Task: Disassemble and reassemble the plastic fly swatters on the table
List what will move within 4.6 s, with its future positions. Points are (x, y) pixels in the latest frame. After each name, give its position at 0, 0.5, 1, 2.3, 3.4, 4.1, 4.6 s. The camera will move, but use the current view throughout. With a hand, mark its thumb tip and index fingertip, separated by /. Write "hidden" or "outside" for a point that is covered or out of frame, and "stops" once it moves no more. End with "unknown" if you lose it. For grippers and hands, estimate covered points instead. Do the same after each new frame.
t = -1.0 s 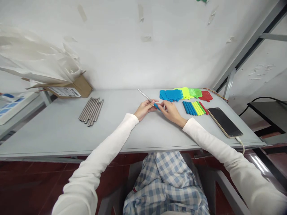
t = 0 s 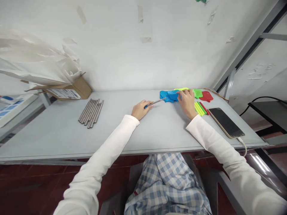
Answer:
blue mesh swatter head: (174, 95) (175, 92) (175, 91) (177, 90) (179, 89) (179, 93) (178, 98)
right hand: (180, 95)/(176, 93) (171, 96)/(175, 97) (171, 97)/(175, 97) (170, 99)/(172, 99) (171, 99)/(170, 98) (190, 83)/(185, 91) (177, 92)/(183, 99)

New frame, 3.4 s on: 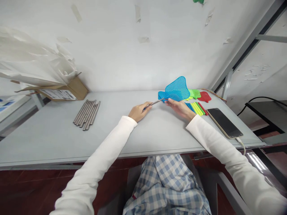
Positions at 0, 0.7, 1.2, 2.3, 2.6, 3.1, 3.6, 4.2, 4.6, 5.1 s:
steel telescopic rod: (154, 103) (155, 104) (155, 107) (152, 104) (153, 103) (155, 104) (160, 102) (161, 100) (161, 100) (173, 92)
blue handle grip: (141, 111) (142, 111) hidden (141, 110) (143, 109) (144, 111) (147, 108) (147, 107) (147, 107) (135, 105)
blue mesh swatter head: (178, 90) (178, 94) (177, 99) (174, 93) (173, 90) (176, 92) (181, 90) (183, 88) (184, 88) (202, 85)
left hand: (151, 107)/(152, 104) (151, 108)/(153, 105) (150, 109)/(153, 106) (151, 106)/(149, 105) (151, 106)/(150, 105) (153, 108)/(153, 108) (153, 108)/(152, 108) (152, 107)/(152, 108) (152, 107)/(151, 109) (140, 104)/(139, 106)
right hand: (169, 99)/(169, 99) (189, 84)/(184, 91) (176, 92)/(182, 99) (187, 85)/(181, 91) (172, 94)/(168, 96) (169, 94)/(168, 95) (175, 91)/(175, 92) (178, 89)/(178, 88) (179, 89)/(179, 88) (196, 84)/(196, 85)

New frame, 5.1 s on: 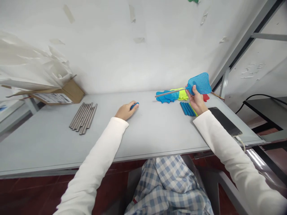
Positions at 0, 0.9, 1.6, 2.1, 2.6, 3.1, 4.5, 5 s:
steel telescopic rod: (170, 93) (160, 100) (159, 101) (159, 102) (159, 104) (157, 104) (42, 132) (45, 131)
blue handle grip: (132, 107) (137, 109) (137, 110) (138, 112) (143, 112) (144, 112) (20, 148) (23, 150)
blue mesh swatter head: (199, 84) (187, 87) (187, 87) (186, 87) (181, 89) (178, 88) (61, 113) (63, 113)
left hand: (137, 105)/(137, 108) (144, 109)/(144, 108) (144, 109)/(143, 109) (145, 110)/(145, 111) (151, 110)/(152, 112) (152, 110)/(153, 109) (37, 142)/(34, 144) unknown
right hand: (194, 84)/(193, 85) (183, 88)/(181, 87) (182, 88)/(181, 87) (182, 88)/(180, 87) (175, 92)/(175, 92) (172, 93)/(171, 93) (163, 106)/(161, 109) (163, 107)/(161, 110)

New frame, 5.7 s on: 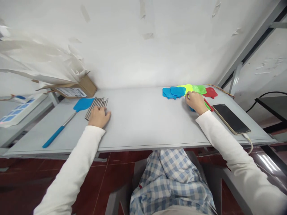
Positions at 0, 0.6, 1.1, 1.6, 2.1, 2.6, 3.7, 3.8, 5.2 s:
steel telescopic rod: (101, 106) (105, 107) (117, 107) (128, 107) (135, 105) (156, 95) (149, 89) (146, 85) (162, 97)
blue handle grip: (191, 109) (186, 101) (185, 99) (173, 101) (174, 103) (172, 101) (159, 105) (154, 104) (150, 103)
blue mesh swatter head: (178, 91) (178, 91) (178, 91) (178, 91) (178, 91) (178, 91) (178, 91) (177, 90) (185, 85)
steel telescopic rod: (105, 106) (107, 106) (119, 107) (130, 108) (127, 111) (124, 115) stops
right hand: (187, 95)/(186, 97) (186, 101)/(186, 98) (183, 97)/(182, 93) (172, 103)/(168, 98) (171, 103)/(168, 100) (171, 102)/(166, 99) (170, 97)/(168, 94) (171, 96)/(172, 91) (177, 91)/(181, 91)

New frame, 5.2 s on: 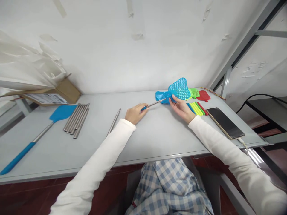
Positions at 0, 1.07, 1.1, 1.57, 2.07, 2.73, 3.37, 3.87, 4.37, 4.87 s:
steel telescopic rod: (156, 103) (154, 105) (154, 105) (154, 106) (152, 104) (41, 134) (49, 130) (48, 133) stops
blue handle grip: (143, 110) hidden hidden hidden (143, 110) (29, 147) (29, 152) (29, 157) stops
blue mesh swatter head: (179, 90) (177, 92) (177, 92) (177, 94) (174, 92) (56, 112) (62, 112) stops
steel telescopic rod: (114, 122) (114, 122) (114, 122) (114, 122) (114, 122) (114, 122) (114, 122) (115, 121) (137, 110) (147, 105)
blue handle grip: (190, 109) (190, 109) (190, 109) (190, 109) (190, 109) (190, 109) (190, 109) (190, 109) (182, 109) (175, 109)
left hand: (148, 109)/(149, 107) (150, 109)/(149, 110) (150, 109)/(149, 110) (150, 110)/(148, 110) (149, 108)/(148, 107) (32, 139)/(29, 145) (50, 132)/(45, 134) (116, 125)/(112, 121) (139, 110)/(139, 111) (149, 105)/(147, 104)
right hand: (171, 95)/(175, 95) (168, 99)/(172, 99) (168, 99)/(172, 99) (168, 101)/(168, 100) (165, 100)/(164, 102) (162, 106)/(163, 106) (162, 106)/(163, 107) (169, 102)/(167, 103) (183, 104)/(183, 103) (178, 103)/(179, 101)

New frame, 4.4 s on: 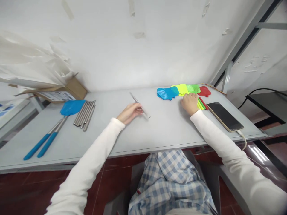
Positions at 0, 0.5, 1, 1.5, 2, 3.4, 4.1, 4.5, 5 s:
steel telescopic rod: (140, 105) (149, 100) (148, 100) (148, 100) (148, 100) (143, 96) (137, 94) (152, 95) (156, 102)
blue handle grip: (181, 104) (176, 103) (175, 102) (169, 99) (167, 100) (145, 108) (145, 106) (133, 101) (136, 107)
blue mesh swatter head: (172, 92) (172, 92) (172, 92) (172, 92) (172, 92) (170, 97) (172, 95) (170, 96) (171, 99)
left hand: (142, 105)/(141, 106) (151, 100)/(149, 100) (151, 100)/(149, 99) (150, 101)/(148, 98) (150, 100)/(149, 98) (144, 91)/(146, 101) (142, 95)/(144, 92) (148, 99)/(149, 93) (153, 105)/(154, 101)
right hand: (184, 99)/(184, 99) (179, 99)/(180, 97) (174, 103)/(176, 102) (172, 100)/(168, 99) (170, 102)/(165, 100) (169, 103)/(170, 99) (176, 95)/(174, 95) (167, 104)/(172, 96) (170, 102)/(176, 95)

